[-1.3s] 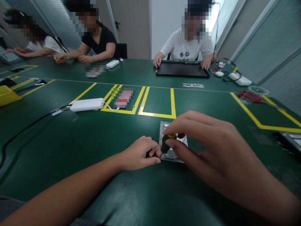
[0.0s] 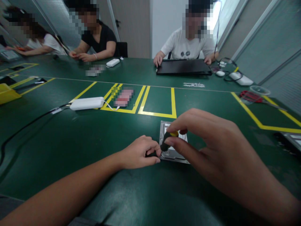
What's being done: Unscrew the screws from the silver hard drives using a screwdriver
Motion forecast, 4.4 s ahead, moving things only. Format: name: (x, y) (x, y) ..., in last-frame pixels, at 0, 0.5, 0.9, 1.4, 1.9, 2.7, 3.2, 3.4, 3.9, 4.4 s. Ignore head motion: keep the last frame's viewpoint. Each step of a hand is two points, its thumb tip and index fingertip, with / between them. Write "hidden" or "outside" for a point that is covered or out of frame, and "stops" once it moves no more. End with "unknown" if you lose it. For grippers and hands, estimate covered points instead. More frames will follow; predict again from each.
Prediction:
left hand: (159, 160)/(155, 157) (160, 160)/(156, 156) (161, 160)/(160, 154) stops
right hand: (174, 139)/(171, 138) (175, 141)/(168, 137) (175, 139)/(165, 136) (173, 142)/(164, 138) (174, 142)/(165, 139) (170, 144)/(164, 140) (177, 141)/(168, 138) (174, 141)/(167, 139) (175, 138)/(166, 137) (177, 140)/(169, 143)

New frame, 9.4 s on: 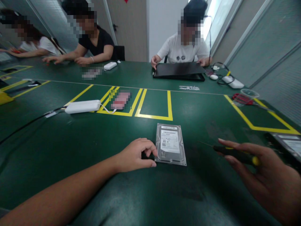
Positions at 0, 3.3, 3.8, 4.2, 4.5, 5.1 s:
black and yellow screwdriver: (228, 151) (208, 144) stops
left hand: (156, 166)/(155, 157) (157, 169)/(159, 151) stops

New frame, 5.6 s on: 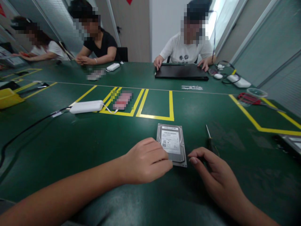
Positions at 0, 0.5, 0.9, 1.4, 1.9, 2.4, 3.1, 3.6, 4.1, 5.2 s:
left hand: (169, 164)/(170, 164) (196, 163)/(193, 160) (192, 160)/(188, 158) (182, 159)/(187, 160) (185, 156)/(187, 156) (185, 142)/(184, 144) (185, 143)/(186, 145) (186, 142)/(184, 145) (186, 141)/(184, 144) (187, 144)/(185, 146)
right hand: (192, 158)/(190, 161) (194, 157)/(192, 162) (196, 157)/(190, 161) (203, 148)/(203, 146) (209, 147)/(212, 145) (212, 149)/(214, 147) (210, 148)/(211, 145) stops

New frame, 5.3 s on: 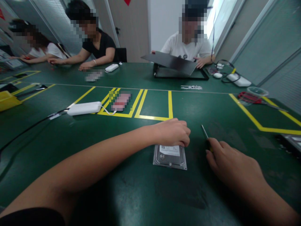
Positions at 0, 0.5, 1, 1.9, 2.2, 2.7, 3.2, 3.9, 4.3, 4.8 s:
black and yellow screwdriver: (209, 143) (209, 143) (210, 143) (209, 144) (210, 144) (210, 144) (211, 143) (224, 140) (230, 130) (216, 119)
left hand: (185, 146)/(185, 148) (185, 146)/(185, 148) (183, 145)/(186, 145) (187, 167)/(183, 147) (186, 173)/(185, 146) (186, 174)/(183, 147) (186, 175)/(184, 147) (189, 199)/(183, 160) (191, 201)/(183, 160) (189, 200)/(183, 161)
right hand: (209, 150)/(210, 145) (209, 149)/(210, 144) (209, 150)/(210, 145) (208, 150)/(210, 145) (208, 150)/(210, 145) (211, 150)/(211, 145) (211, 148)/(212, 142) (222, 146)/(223, 136) (227, 129)/(235, 119) (214, 113)/(214, 106)

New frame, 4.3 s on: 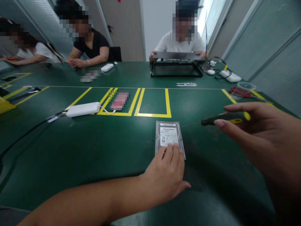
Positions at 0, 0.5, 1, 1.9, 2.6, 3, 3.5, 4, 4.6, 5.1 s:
black and yellow screwdriver: (220, 119) (208, 110) (203, 117) (197, 118) (197, 117) (196, 118) (196, 118) (194, 120) stops
right hand: (218, 119)/(224, 111) (206, 106)/(206, 99) (200, 114)/(201, 109) (194, 115)/(197, 113) (193, 114)/(197, 112) (193, 115)/(196, 112) (193, 115)/(196, 113) (192, 119)/(192, 111) (193, 117)/(194, 109) (199, 116)/(199, 110)

